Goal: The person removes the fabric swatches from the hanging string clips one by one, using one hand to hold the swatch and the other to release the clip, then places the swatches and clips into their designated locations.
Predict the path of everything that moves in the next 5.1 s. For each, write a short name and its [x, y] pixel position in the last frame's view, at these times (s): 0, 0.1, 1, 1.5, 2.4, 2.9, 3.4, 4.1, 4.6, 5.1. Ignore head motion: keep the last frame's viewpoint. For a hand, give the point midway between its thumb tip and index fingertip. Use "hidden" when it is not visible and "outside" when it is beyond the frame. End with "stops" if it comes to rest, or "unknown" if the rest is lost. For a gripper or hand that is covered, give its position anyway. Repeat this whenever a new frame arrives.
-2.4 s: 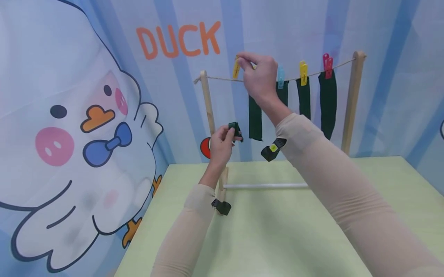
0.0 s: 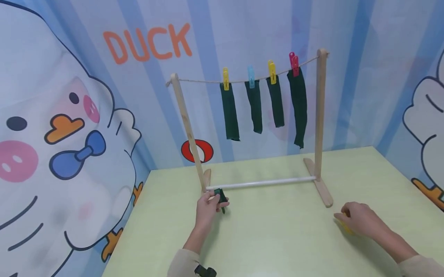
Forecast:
narrow dark green fabric strip: [222, 198] [222, 199] [225, 213] [223, 217] [217, 224] [216, 225] stops
left hand: [220, 189] [220, 191] [218, 214] [218, 216] [213, 220] [212, 220] [210, 218] [210, 191] [217, 162] [221, 143]
right hand: [329, 210] [328, 212] [335, 220] [335, 220] [336, 216] [335, 217] [338, 209] [309, 174] [280, 142] [259, 121]

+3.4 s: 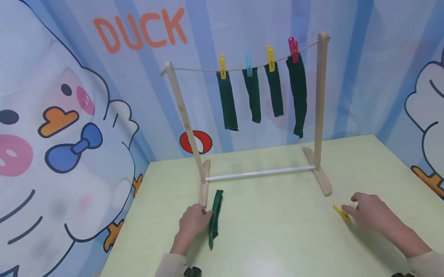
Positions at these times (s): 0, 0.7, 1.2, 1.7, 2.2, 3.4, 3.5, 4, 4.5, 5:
left hand: [210, 210] [210, 182] [215, 154] [220, 135] [220, 118] [224, 103] [225, 104] stops
right hand: [337, 198] [308, 164] [279, 132] [257, 111] [241, 87] [220, 67] [221, 68] [219, 70] [218, 70] [219, 66]

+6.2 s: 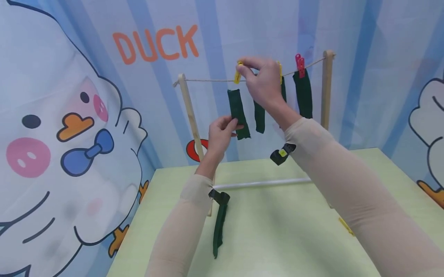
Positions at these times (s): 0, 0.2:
yellow clothespin: [238, 73] [248, 76]
right hand: [236, 69] [245, 74]

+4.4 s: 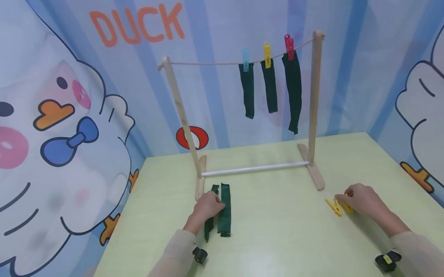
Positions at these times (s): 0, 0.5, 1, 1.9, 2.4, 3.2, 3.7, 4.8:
left hand: [221, 201] [220, 203] [221, 202] [222, 172] [224, 137] [237, 120] [238, 106] [247, 96]
right hand: [331, 195] [331, 194] [334, 192] [317, 159] [294, 119] [272, 88] [260, 64] [240, 57]

